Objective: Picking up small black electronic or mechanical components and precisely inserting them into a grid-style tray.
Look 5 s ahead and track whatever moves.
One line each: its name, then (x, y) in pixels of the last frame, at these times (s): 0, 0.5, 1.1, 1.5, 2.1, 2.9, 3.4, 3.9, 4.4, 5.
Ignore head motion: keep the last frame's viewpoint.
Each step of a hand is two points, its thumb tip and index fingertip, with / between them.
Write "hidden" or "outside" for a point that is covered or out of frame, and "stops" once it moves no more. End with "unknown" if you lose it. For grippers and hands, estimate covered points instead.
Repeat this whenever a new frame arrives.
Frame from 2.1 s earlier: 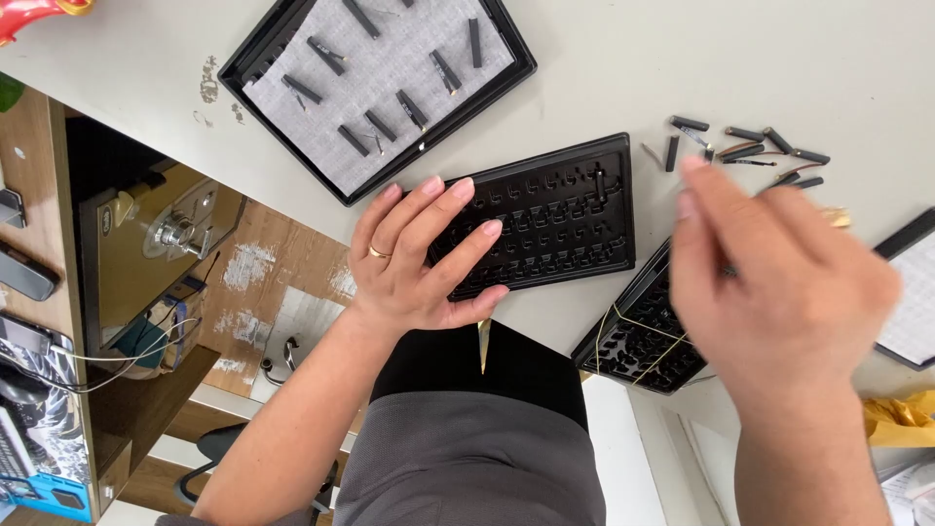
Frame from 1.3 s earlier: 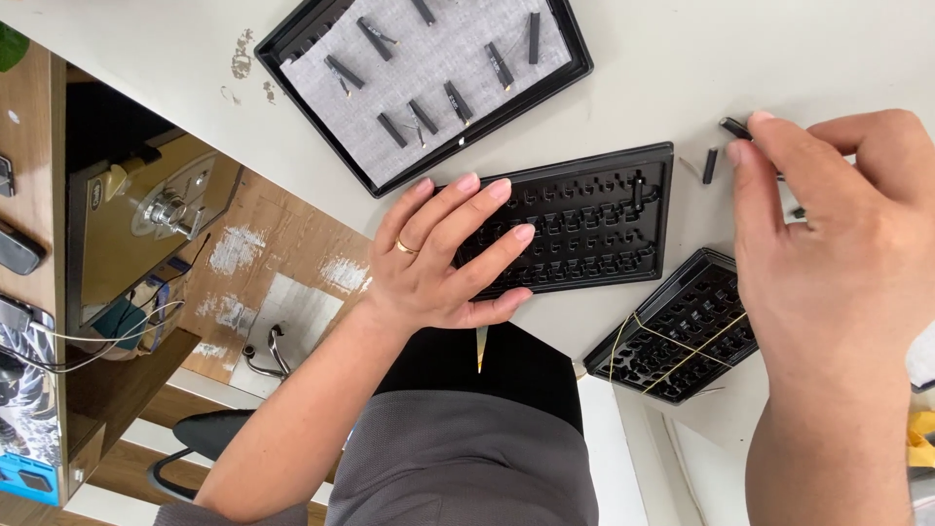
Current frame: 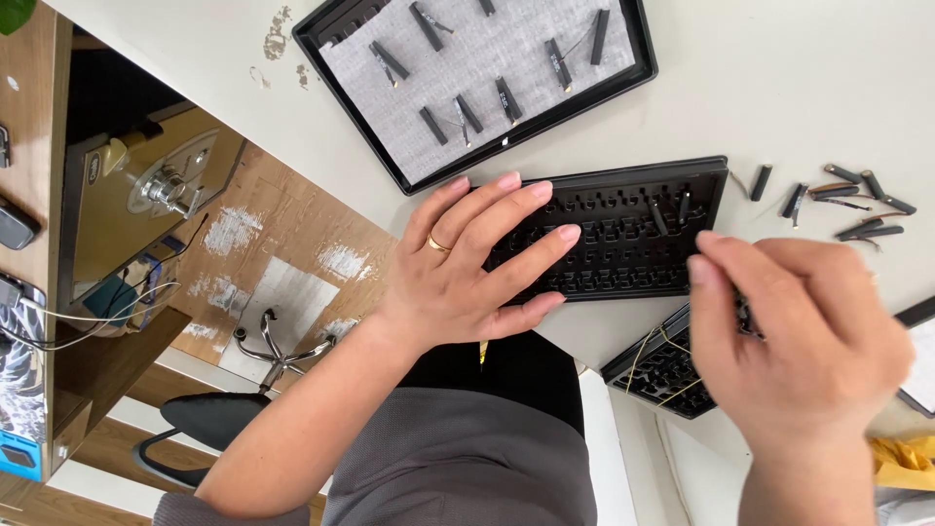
small black component with ribbon wire: (657, 218) (671, 210) (644, 227) (640, 212) (631, 210) (664, 213) (655, 210) (649, 207) (624, 210) (620, 207)
left hand: (558, 302)/(573, 229) (562, 290)/(577, 234) (563, 288)/(575, 236) (559, 286)/(575, 232) (554, 286)/(572, 233) (548, 285)/(570, 233) (546, 288)/(569, 235) (544, 287)/(567, 237) (540, 286)/(566, 238) (541, 280)/(567, 234)
right hand: (710, 240)/(708, 237) (686, 221)/(677, 235) (666, 238)/(661, 251) (644, 227)/(645, 224) (660, 202)/(652, 224) (686, 212)/(678, 234) (670, 216)/(677, 213) (673, 198)/(665, 211) (644, 206)/(643, 226) (642, 226)/(608, 215)

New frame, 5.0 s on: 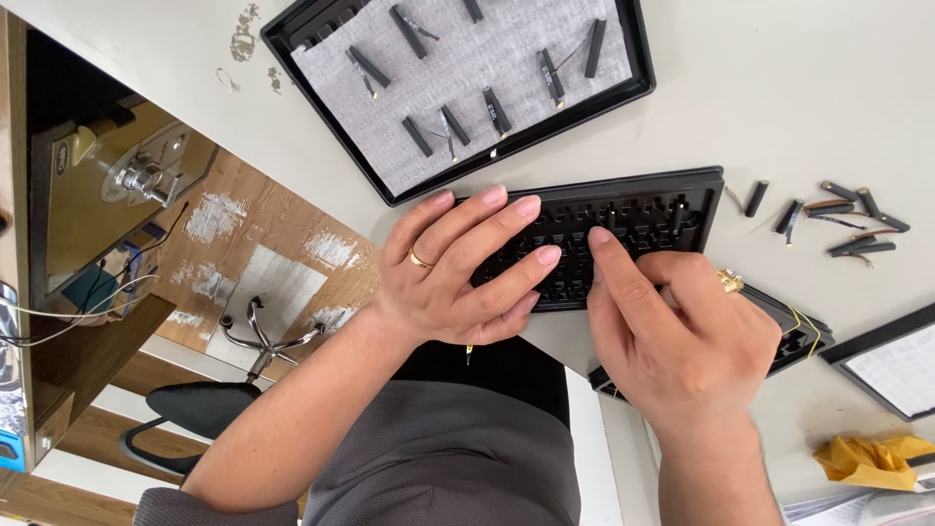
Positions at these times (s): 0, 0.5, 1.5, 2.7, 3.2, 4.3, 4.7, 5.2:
small black component with ribbon wire: (755, 199) (755, 199) (563, 227) (549, 242) hidden (576, 245) (584, 243) (573, 219)
left hand: (526, 299)/(555, 252) (537, 307)/(561, 254) (514, 357)/(536, 256) (504, 328)/(523, 235) (499, 299)/(508, 287) (502, 280)/(505, 278) (498, 271)/(520, 240) (512, 264)/(532, 234)
right hand: (632, 242)/(598, 231) (784, 203)/(786, 206) (576, 226)/(570, 259) (560, 239)/(553, 269) (554, 287)/(556, 306) (591, 245)/(595, 254) (601, 250)/(596, 255) (591, 231)/(588, 259)

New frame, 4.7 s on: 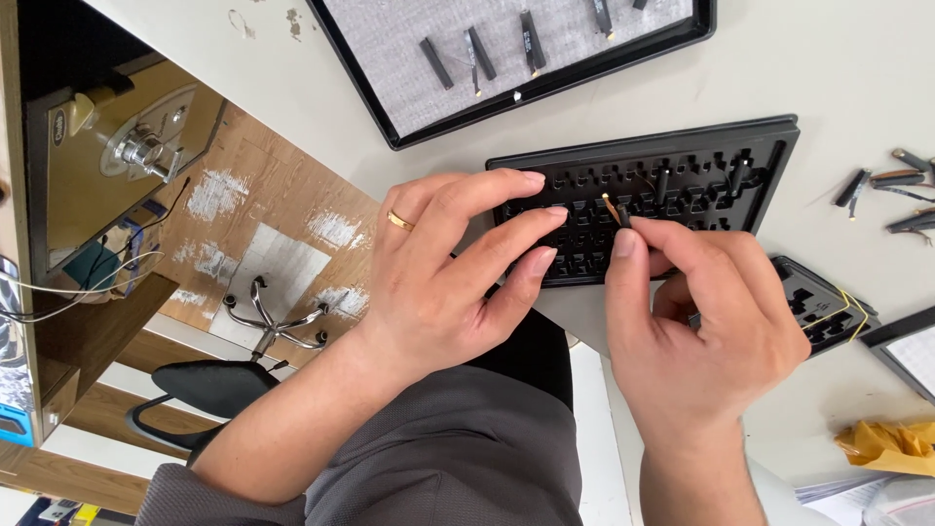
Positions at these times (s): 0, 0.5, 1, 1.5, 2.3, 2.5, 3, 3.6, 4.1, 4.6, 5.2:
small black component with ribbon wire: (624, 216) (612, 190) (614, 188) (610, 187) (608, 189) (610, 189) (603, 189) (603, 189) (603, 189) (615, 200) (615, 200)
left hand: (538, 244)/(559, 211) (551, 237)/(571, 205) (560, 239)/(583, 182) (564, 239)/(586, 182) (581, 276)/(610, 200) (572, 273)/(599, 214) (569, 263)/(588, 205) (560, 234)/(596, 193) (558, 250)/(601, 197) (608, 351)/(639, 215) (637, 417)/(675, 248)
right hand: (644, 224)/(638, 230) (632, 203)/(629, 234) (643, 221)/(638, 193) (620, 235)/(607, 208) (630, 236)/(610, 210) (621, 235)/(609, 207) (624, 245)/(610, 221) (627, 251)/(617, 225) (630, 239)/(602, 218) (717, 332)/(700, 304) outside

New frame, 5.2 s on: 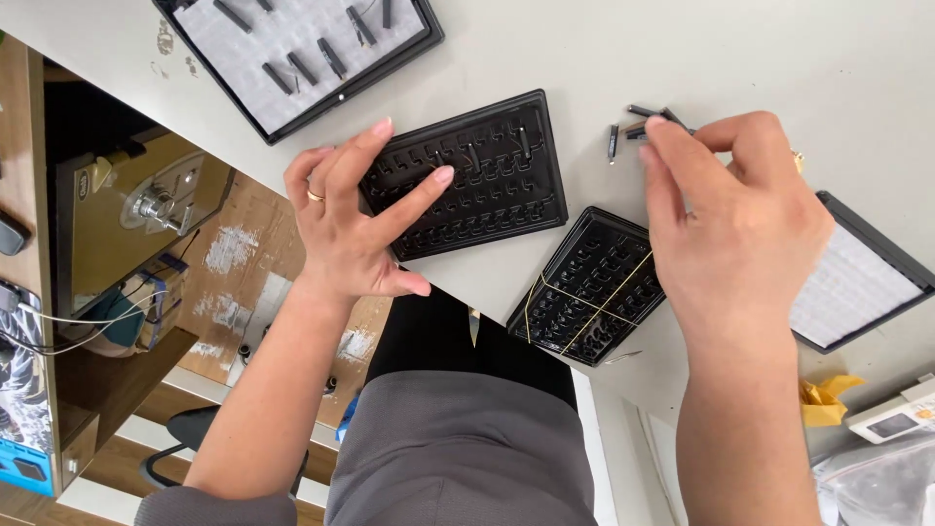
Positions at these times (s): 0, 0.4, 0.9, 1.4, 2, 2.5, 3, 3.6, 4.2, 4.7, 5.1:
small black component with ribbon wire: (612, 140) (612, 140) (612, 140) (414, 294) (384, 253) (389, 230) (410, 169) (415, 181) (402, 173) (419, 175) (417, 174)
left hand: (426, 299)/(449, 174) (436, 295)/(449, 274) (390, 309)/(413, 299) (389, 266)/(384, 253) (354, 262)/(344, 233) (345, 245)/(339, 214) (317, 182)/(319, 154) (315, 161)/(335, 152) (327, 134)/(336, 156) (300, 121)/(331, 146) (298, 120)/(339, 140)
right hand: (668, 137)/(654, 128) (658, 210)/(664, 213) (586, 159)/(609, 164) (399, 299)/(404, 308) (391, 247)/(386, 238) (375, 221)/(375, 221) (387, 163)/(385, 166) (397, 164)/(392, 161) (419, 165)/(415, 157) (413, 165)/(404, 169) (409, 162)/(400, 170)

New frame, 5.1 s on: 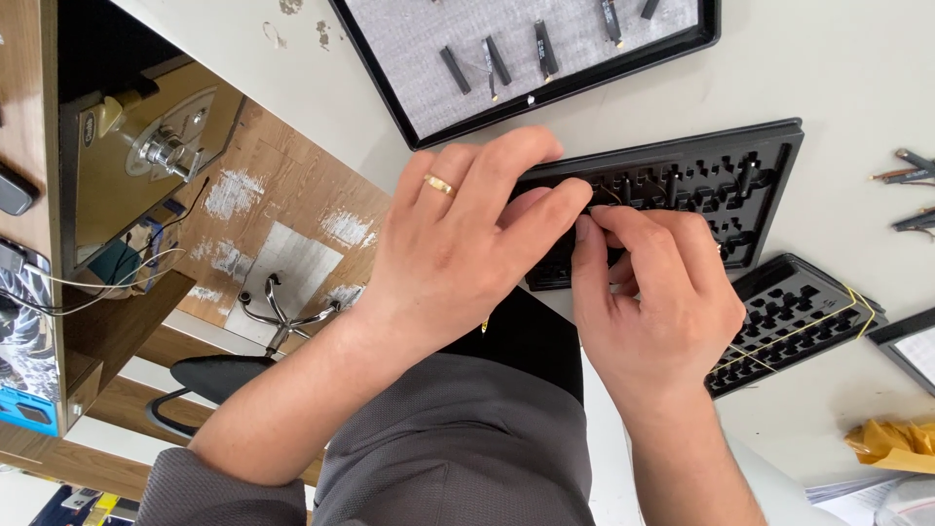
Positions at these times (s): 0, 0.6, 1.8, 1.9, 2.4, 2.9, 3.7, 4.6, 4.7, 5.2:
small black component with ribbon wire: (909, 177) (909, 177) (909, 177) (909, 177) (909, 177) (913, 175) (630, 354) (679, 369) (679, 373) (734, 251)
left hand: (516, 168)/(557, 193) (540, 227)/(559, 218) (520, 201)/(552, 203) (517, 216)/(546, 219) (599, 290)/(613, 218) (598, 293)/(607, 233) (638, 342)/(660, 337) (685, 371)/(710, 349) (689, 379)/(716, 350) (682, 278)/(705, 281)
right hand: (604, 208)/(596, 220) (591, 220)/(592, 236) (595, 232)/(580, 232) (597, 233)/(581, 230) outside outside (676, 344)/(654, 366) (695, 371)/(695, 360) (690, 378)/(694, 368) (751, 266)/(757, 276)

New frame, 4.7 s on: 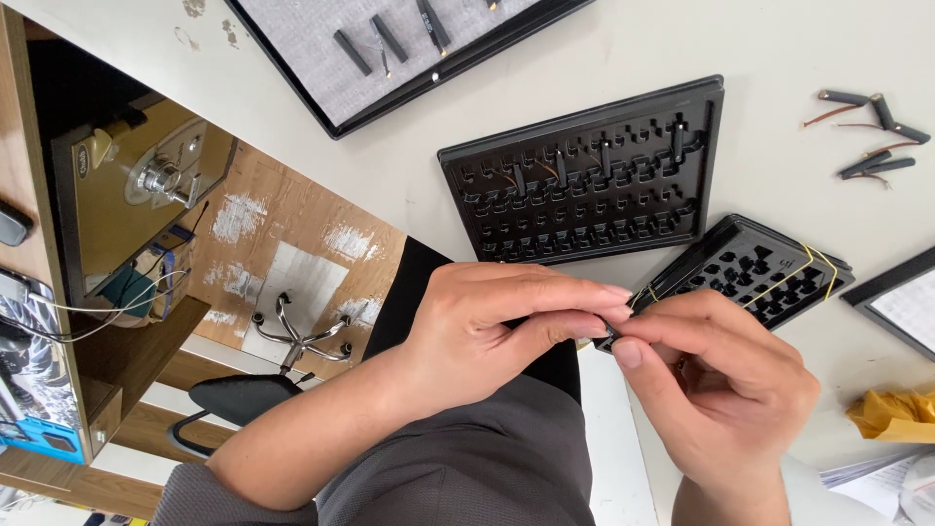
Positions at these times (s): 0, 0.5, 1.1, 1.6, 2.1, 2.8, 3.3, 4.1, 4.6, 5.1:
small black component with ribbon wire: (611, 332) (667, 206) (670, 197) (662, 209) stops
small black component with ribbon wire: (893, 165) (893, 165) (893, 165) (893, 165) (877, 194) (661, 327) (635, 258) (596, 219) stops
left hand: (603, 330)/(618, 295) (593, 230)/(613, 229) (627, 203)/(664, 178) (669, 228)/(703, 193) (660, 237)/(682, 228) (651, 333)/(645, 323) (612, 311)/(584, 264) (530, 224)/(545, 231) (590, 287)/(607, 216) (587, 297)/(607, 234)
right hand: (619, 334)/(623, 324) (678, 217)/(682, 225) (684, 217)/(665, 214) (932, 181)/outside (917, 191)/(902, 183) (695, 322)/(685, 305) (659, 240)/(653, 244) (635, 203)/(627, 209) (921, 202)/(928, 172) (887, 150)/(876, 149)

